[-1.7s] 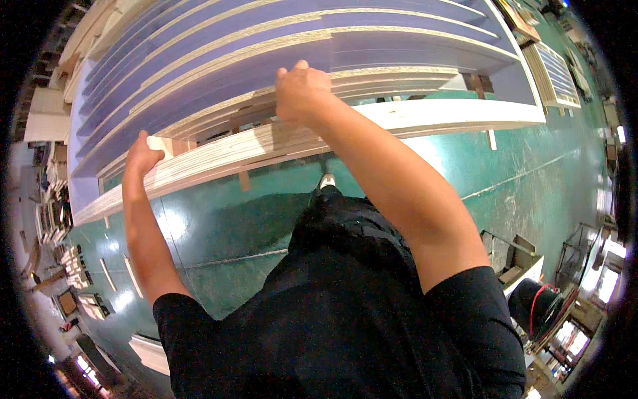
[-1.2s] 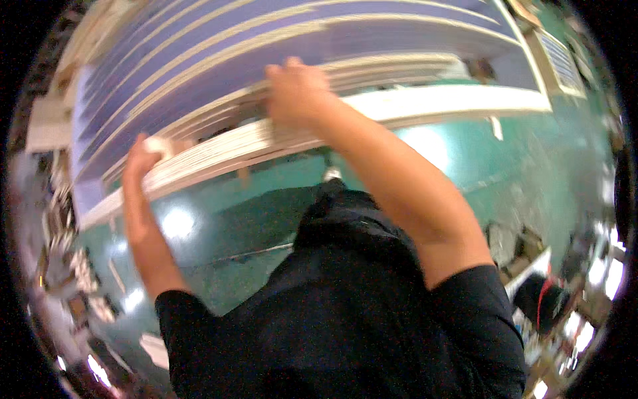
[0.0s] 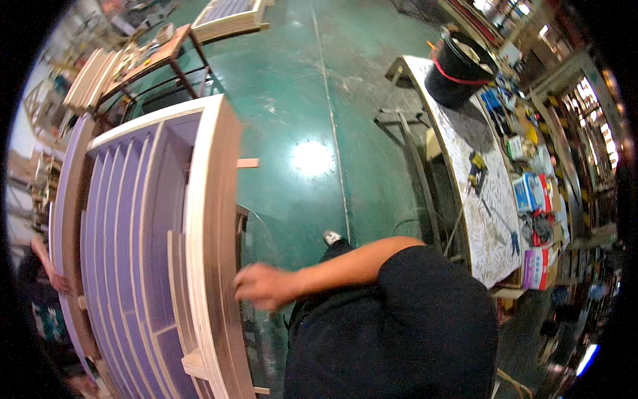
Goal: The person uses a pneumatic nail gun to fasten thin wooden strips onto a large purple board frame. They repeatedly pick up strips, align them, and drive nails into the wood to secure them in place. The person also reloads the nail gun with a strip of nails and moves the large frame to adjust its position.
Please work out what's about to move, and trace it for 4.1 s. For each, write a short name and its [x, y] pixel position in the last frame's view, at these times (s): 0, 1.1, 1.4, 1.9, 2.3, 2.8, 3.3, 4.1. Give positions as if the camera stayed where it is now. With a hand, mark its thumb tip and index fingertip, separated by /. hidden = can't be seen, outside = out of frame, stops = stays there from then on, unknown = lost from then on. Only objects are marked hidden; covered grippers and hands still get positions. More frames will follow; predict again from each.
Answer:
yellow pneumatic nail gun: [477, 168] [473, 172] [436, 191] outside outside outside stops
left hand: outside [335, 307]/[331, 311] [322, 322]/[319, 322] outside outside outside outside outside
right hand: [255, 303]/[241, 297] [456, 164]/[460, 169] [427, 166]/[430, 173] [304, 329]/[289, 327] [278, 397]/[263, 393] outside outside outside

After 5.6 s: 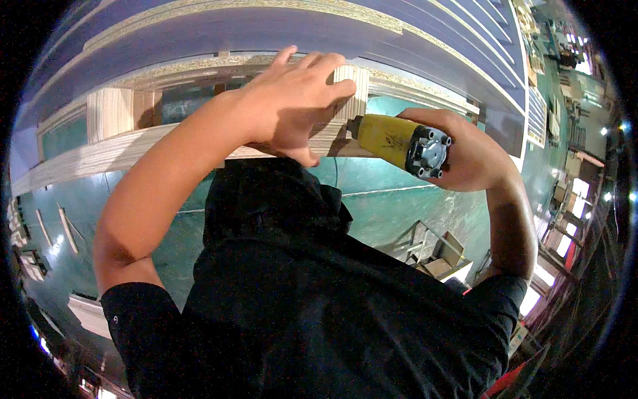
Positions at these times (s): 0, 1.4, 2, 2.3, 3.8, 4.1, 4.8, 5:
yellow pneumatic nail gun: [397, 142] [396, 230] [335, 329] hidden hidden hidden [325, 209] [322, 210]
left hand: [310, 151]/[348, 87] [296, 155]/[326, 82] [279, 64]/[283, 39] [286, 57]/[288, 43] [322, 94]/[309, 70] [319, 103]/[315, 71] [96, 223]/[87, 208] unknown
right hand: [420, 175]/[393, 126] [385, 240]/[388, 238] [328, 317]/[326, 316] [332, 299]/[330, 298] [336, 281]/[333, 284] [342, 284]/[339, 289] [318, 220]/[323, 215] [305, 224]/[312, 213]

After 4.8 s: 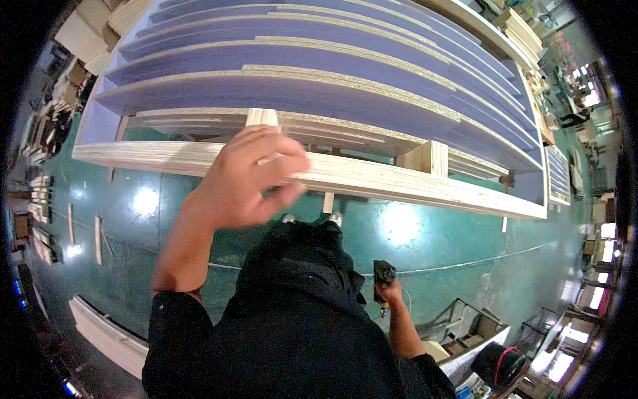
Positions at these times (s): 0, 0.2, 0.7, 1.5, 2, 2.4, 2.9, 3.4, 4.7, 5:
yellow pneumatic nail gun: [384, 275] [382, 275] [376, 276] [455, 199] [451, 217] [460, 244] [434, 234] [401, 217] [427, 232] [446, 203]
long thin purple-faced wooden strip: hidden hidden hidden [469, 55] [448, 90] [438, 94] [397, 107] [399, 122] [365, 123] [331, 123]
left hand: [301, 184]/[307, 167] [326, 366]/[354, 381] [285, 228]/[308, 206] [419, 80]/[447, 56] [435, 96]/[445, 82] [409, 89]/[416, 76] [295, 98]/[304, 86] [284, 107]/[290, 101] [314, 124]/[328, 113] [323, 143]/[333, 111]
right hand: [377, 284]/[381, 281] [363, 288]/[370, 279] [371, 285]/[377, 280] [451, 222]/[466, 208] [446, 236]/[461, 222] [456, 252]/[467, 244] [435, 253]/[448, 236] [404, 249]/[417, 227] [427, 250]/[436, 233] [445, 220]/[450, 203]

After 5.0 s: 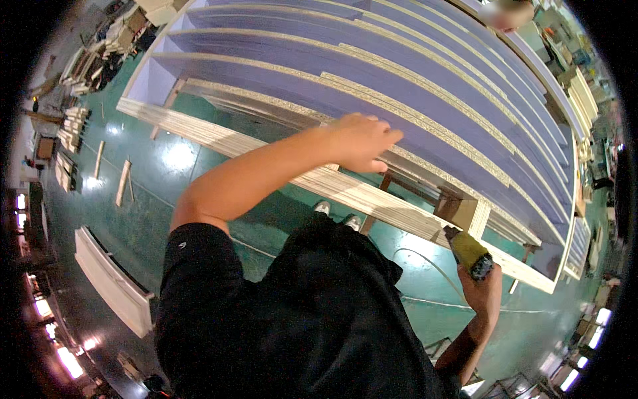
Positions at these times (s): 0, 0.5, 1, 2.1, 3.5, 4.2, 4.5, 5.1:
yellow pneumatic nail gun: [469, 251] [464, 226] [380, 112] [343, 113] [371, 118] [375, 123] [404, 161] [488, 266]
long thin purple-faced wooden strip: [387, 150] [362, 131] [368, 135] [366, 145] [372, 141] [374, 144] [373, 136] [450, 175]
left hand: [373, 164]/[390, 135] [294, 185]/[340, 133] [299, 186]/[323, 144] [290, 175]/[316, 125] [295, 180]/[316, 141] [292, 180]/[325, 144] [297, 179]/[332, 142] [420, 207]/[453, 179]
right hand: [462, 267]/[472, 253] [457, 253]/[467, 219] [389, 141]/[381, 118] [346, 142]/[337, 127] [378, 145]/[373, 121] [383, 151]/[377, 125] [413, 189]/[415, 164] [482, 281]/[489, 262]

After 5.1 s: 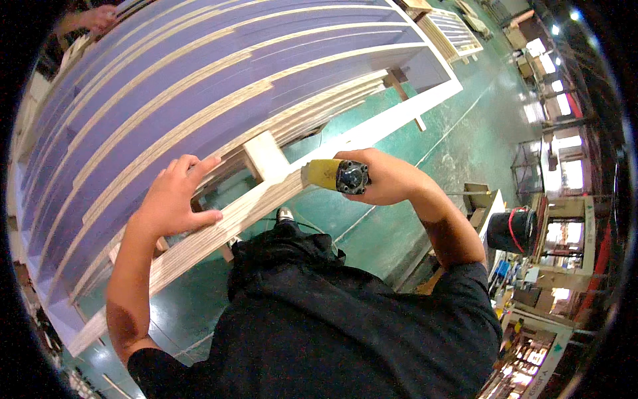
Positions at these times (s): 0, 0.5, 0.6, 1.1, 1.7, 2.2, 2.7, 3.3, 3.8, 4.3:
yellow pneumatic nail gun: [334, 176] [342, 155] [343, 150] [345, 136] [262, 123] [275, 116] [268, 112] [262, 112] [276, 108] [288, 102]
long thin purple-faced wooden strip: [207, 162] [221, 145] [218, 145] [214, 150] [193, 173] [186, 178] [184, 177] [185, 178] [187, 176] [189, 174]
left hand: [210, 222]/[210, 163] [240, 232]/[250, 158] [237, 229]/[250, 157] [241, 222]/[250, 162] [242, 221]/[251, 162] [258, 220]/[249, 180] [259, 223]/[245, 167] [256, 221]/[243, 176] [256, 217]/[248, 172] [257, 217]/[260, 162]
right hand: [345, 195]/[331, 171] [357, 169]/[350, 154] [358, 166]/[350, 152] [361, 163]/[351, 156] [298, 135]/[282, 122] [300, 135]/[282, 109] [292, 126]/[274, 105] [289, 127]/[268, 104] [298, 124]/[279, 101] [312, 120]/[292, 98]

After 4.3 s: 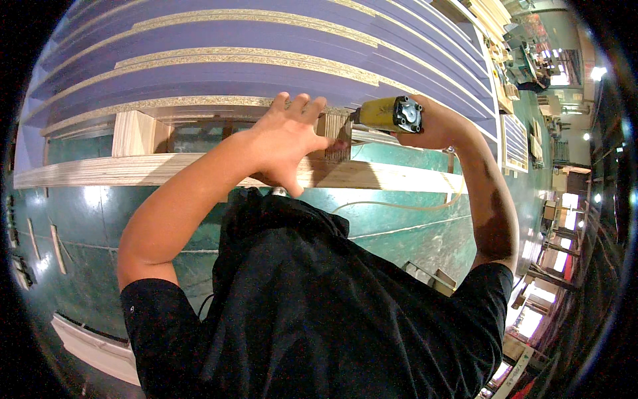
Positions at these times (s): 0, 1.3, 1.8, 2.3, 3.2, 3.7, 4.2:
yellow pneumatic nail gun: [389, 114] [290, 239] [210, 231] [132, 202] [73, 252] [46, 260] hidden
long thin purple-faced wooden strip: [257, 102] [199, 99] [199, 99] [199, 99] [199, 99] [199, 99] hidden
left hand: [293, 185]/[331, 142] [191, 272]/[193, 263] [43, 209]/[44, 201] [36, 124]/[40, 105] [28, 130]/[33, 109] [27, 128]/[29, 126] [27, 128]/[27, 129]
right hand: [398, 142]/[392, 113] [285, 243]/[289, 237] [200, 237]/[202, 235] [127, 213]/[136, 211] [70, 254]/[70, 256] [42, 250]/[49, 254] unknown

